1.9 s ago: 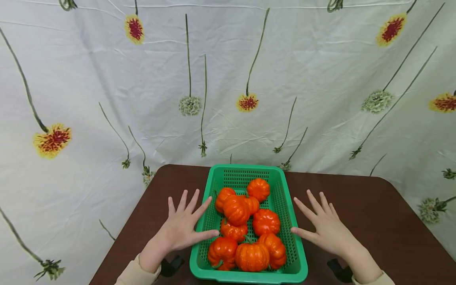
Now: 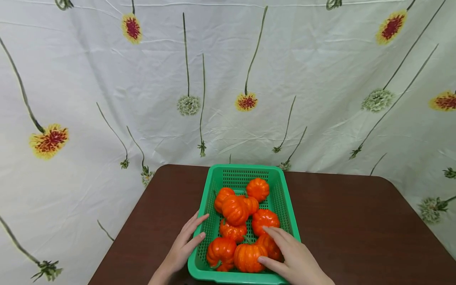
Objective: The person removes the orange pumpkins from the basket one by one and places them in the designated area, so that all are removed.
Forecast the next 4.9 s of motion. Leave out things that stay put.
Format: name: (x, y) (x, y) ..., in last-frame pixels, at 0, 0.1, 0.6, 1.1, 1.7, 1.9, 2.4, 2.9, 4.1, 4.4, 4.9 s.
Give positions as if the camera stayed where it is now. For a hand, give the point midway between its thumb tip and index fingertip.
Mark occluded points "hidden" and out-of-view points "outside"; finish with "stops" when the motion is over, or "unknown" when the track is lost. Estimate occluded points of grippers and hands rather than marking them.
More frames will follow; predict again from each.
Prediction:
small orange pumpkin: (250, 258) (250, 258) (250, 258) (250, 258) (251, 256) (251, 256) (263, 241) (287, 215) (307, 202) (304, 203) (298, 201)
right hand: (251, 242) (250, 243) (245, 255) (246, 256) (245, 254) (246, 255) (260, 239) (284, 215) (300, 205) (298, 206) (292, 204)

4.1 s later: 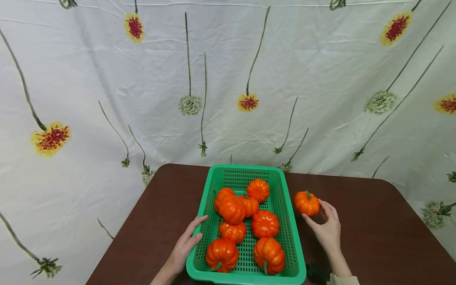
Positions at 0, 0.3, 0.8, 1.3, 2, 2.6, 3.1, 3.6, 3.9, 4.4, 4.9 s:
right hand: (301, 207) (298, 208) (292, 205) (298, 204) (297, 192) (277, 171) (234, 182) (225, 191) (223, 196) (221, 203) (222, 203)

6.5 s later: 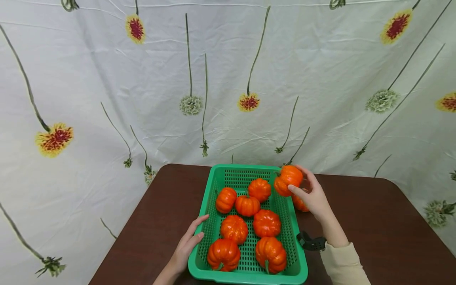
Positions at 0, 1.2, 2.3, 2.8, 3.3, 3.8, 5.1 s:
small orange pumpkin: (289, 180) (332, 195) (330, 203) stops
right hand: (283, 175) (327, 195) (326, 206) (328, 205) (323, 192) (298, 190) (260, 244)

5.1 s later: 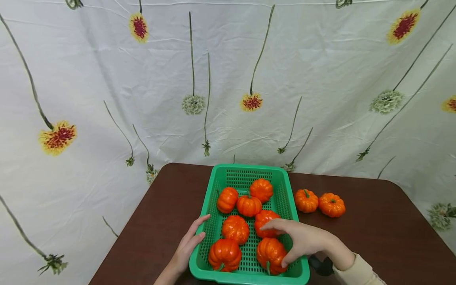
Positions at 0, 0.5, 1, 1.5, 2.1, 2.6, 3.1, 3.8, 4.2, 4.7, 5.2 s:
small orange pumpkin: (272, 256) (272, 257) (273, 257) (272, 257) (269, 255) (267, 243) (290, 212) (329, 195) (345, 195) (358, 204) (362, 209)
right hand: (262, 244) (264, 250) (265, 251) (265, 253) (263, 251) (268, 236) (293, 213) (331, 201) (346, 203) (355, 209) (359, 214)

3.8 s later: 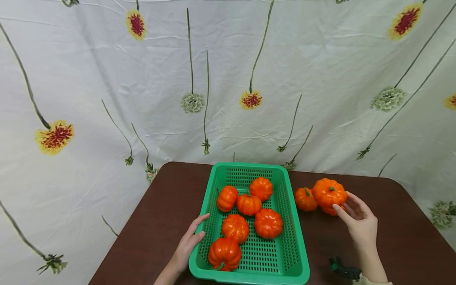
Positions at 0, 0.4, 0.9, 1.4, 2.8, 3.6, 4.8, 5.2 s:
small orange pumpkin: (329, 194) (346, 194) (359, 203) (362, 208) (359, 207) stops
right hand: (332, 200) (346, 202) (356, 208) (360, 212) (364, 213) (343, 197) (265, 214) (256, 222)

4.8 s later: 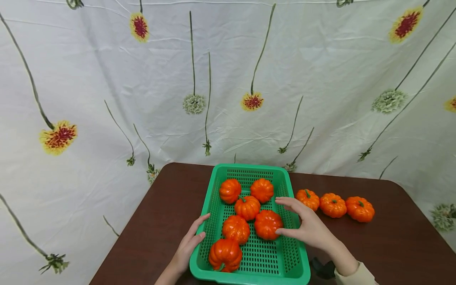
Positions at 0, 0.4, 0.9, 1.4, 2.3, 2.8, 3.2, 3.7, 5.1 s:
small orange pumpkin: (269, 225) (269, 225) (268, 226) (267, 226) (268, 237) (268, 240) (265, 229) (271, 220) (315, 216)
right hand: (266, 215) (257, 223) (251, 228) (252, 225) (253, 230) (253, 235) (253, 225) (264, 214) (308, 215)

